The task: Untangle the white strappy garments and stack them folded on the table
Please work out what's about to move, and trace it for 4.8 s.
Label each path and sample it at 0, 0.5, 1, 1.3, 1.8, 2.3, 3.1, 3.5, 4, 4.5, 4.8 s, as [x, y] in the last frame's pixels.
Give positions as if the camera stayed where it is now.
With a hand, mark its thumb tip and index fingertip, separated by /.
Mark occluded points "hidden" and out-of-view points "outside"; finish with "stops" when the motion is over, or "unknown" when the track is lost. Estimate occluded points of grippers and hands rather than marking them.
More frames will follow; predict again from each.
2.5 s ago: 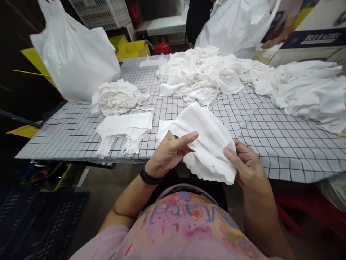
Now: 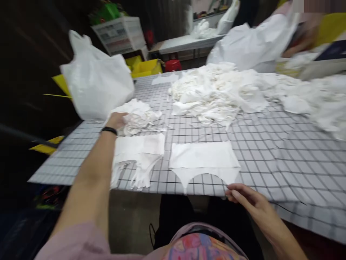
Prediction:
left hand: [137, 104]/[133, 99] [164, 132]/[162, 131] [200, 170]/[205, 165] [188, 172]/[194, 166] [185, 176]/[188, 167] [185, 176]/[187, 168] [183, 176]/[187, 169] [181, 175]/[184, 168] [183, 173]/[187, 166] [182, 172]/[178, 168] [181, 172]/[179, 165]
right hand: [233, 192]/[228, 190] [243, 181]/[240, 179] [237, 163]/[236, 161] [241, 165]/[238, 160] [236, 167]/[233, 163] [238, 168]/[234, 166] [238, 169]/[234, 167] [241, 167]/[238, 165] [241, 159]/[239, 156] [238, 154]/[239, 155] [240, 154]/[241, 155]

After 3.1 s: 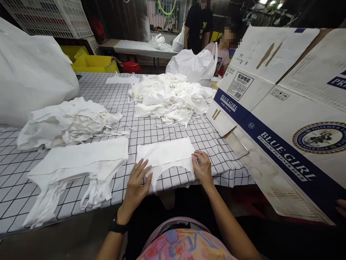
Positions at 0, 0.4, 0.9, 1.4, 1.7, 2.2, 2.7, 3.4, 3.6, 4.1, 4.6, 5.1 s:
left hand: [150, 175]/[153, 167] [147, 175]/[150, 167] [150, 172]/[153, 164] [148, 172]/[144, 169] [147, 172]/[144, 166] [151, 167]/[147, 155] [158, 165]/[157, 151] [168, 163]/[174, 153] [181, 163]/[187, 154] [197, 174]/[201, 165] [198, 175]/[201, 164] [198, 173]/[202, 162]
right hand: [193, 156]/[191, 155] [195, 154]/[193, 153] [195, 148]/[194, 147] [193, 146]/[193, 146] [194, 145]/[195, 146] [190, 149]/[187, 142] [187, 148]/[187, 138] [198, 147]/[196, 142] [198, 168]/[197, 170] [187, 188]/[187, 189] [219, 202]/[212, 205] [227, 221]/[218, 219]

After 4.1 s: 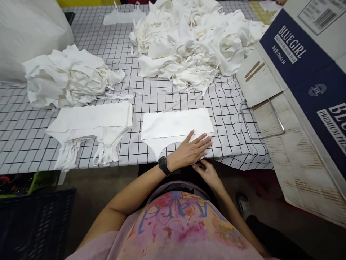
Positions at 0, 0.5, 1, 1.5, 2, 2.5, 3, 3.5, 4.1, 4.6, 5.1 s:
left hand: [206, 153]/[213, 144] [208, 155]/[214, 143] [207, 153]/[215, 141] [197, 152]/[207, 147] [202, 156]/[207, 149] [207, 158]/[207, 148] [207, 157]/[207, 148] [205, 159]/[213, 149] [207, 154]/[204, 157] [192, 142]/[195, 142] [189, 133]/[188, 135]
right hand: [192, 164]/[192, 164] [225, 188]/[216, 186] [230, 208]/[220, 200] [200, 162]/[201, 160] [203, 164]/[199, 164] [218, 195]/[213, 199] [242, 208]/[230, 207] [210, 152]/[204, 148] [202, 160]/[199, 161] [205, 146]/[202, 144] [199, 134]/[199, 137]

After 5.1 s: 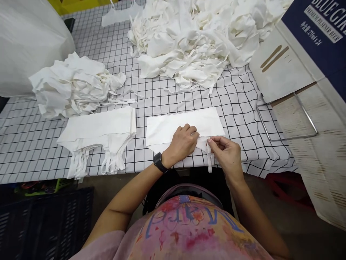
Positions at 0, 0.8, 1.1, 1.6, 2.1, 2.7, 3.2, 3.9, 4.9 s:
left hand: [196, 137]/[195, 139] [198, 133]/[198, 136] [198, 135]/[197, 138] [197, 136]/[197, 139] [198, 136]/[197, 141] [199, 136]/[197, 141] [197, 136]/[197, 139] [159, 149]/[162, 147] [158, 151]/[170, 142]
right hand: [207, 139]/[207, 142] [203, 133]/[203, 139] [203, 133]/[204, 140] [203, 134]/[203, 140] [200, 136]/[203, 142] [199, 137]/[202, 142] [206, 145]/[209, 143] [193, 159]/[193, 160] [214, 146]/[200, 139]

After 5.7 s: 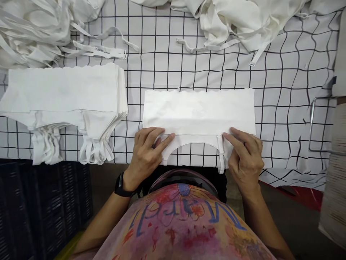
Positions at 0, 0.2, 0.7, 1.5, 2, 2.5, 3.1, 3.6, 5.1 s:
white strappy camisole top: [198, 118] [199, 118] [202, 122] [202, 123] [198, 137] [199, 158] [194, 193] [198, 167] [200, 126]
left hand: [159, 142]/[178, 134] [158, 142]/[178, 134] [169, 138]/[173, 131] [173, 138]/[174, 129] [171, 140]/[174, 127] [172, 162]/[179, 154] outside [182, 212]/[180, 202] [177, 129]/[175, 129]
right hand: [237, 147]/[223, 134] [237, 147]/[221, 133] [234, 153]/[224, 141] [165, 177]/[165, 181] [183, 224]/[180, 227] [200, 232]/[204, 204] [170, 239]/[172, 220] [174, 208]/[174, 195] [171, 135]/[174, 139]

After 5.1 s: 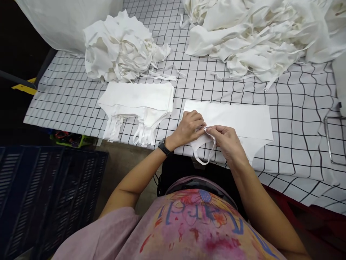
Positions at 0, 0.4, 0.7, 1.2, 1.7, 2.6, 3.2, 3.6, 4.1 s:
left hand: [207, 127]/[204, 128] [207, 127]/[203, 129] [207, 125]/[203, 129] [204, 124]/[201, 132] [205, 126]/[202, 133] [204, 127]/[201, 132] [195, 134]/[203, 135] [201, 147]/[200, 147] [196, 125]/[197, 115]
right hand: [205, 127]/[205, 133] [205, 128]/[205, 134] [206, 128]/[208, 135] [209, 130]/[209, 135] [209, 131]/[210, 136] [207, 132]/[205, 138] [237, 136]/[232, 130] [217, 148]/[202, 138] [257, 133]/[255, 123]

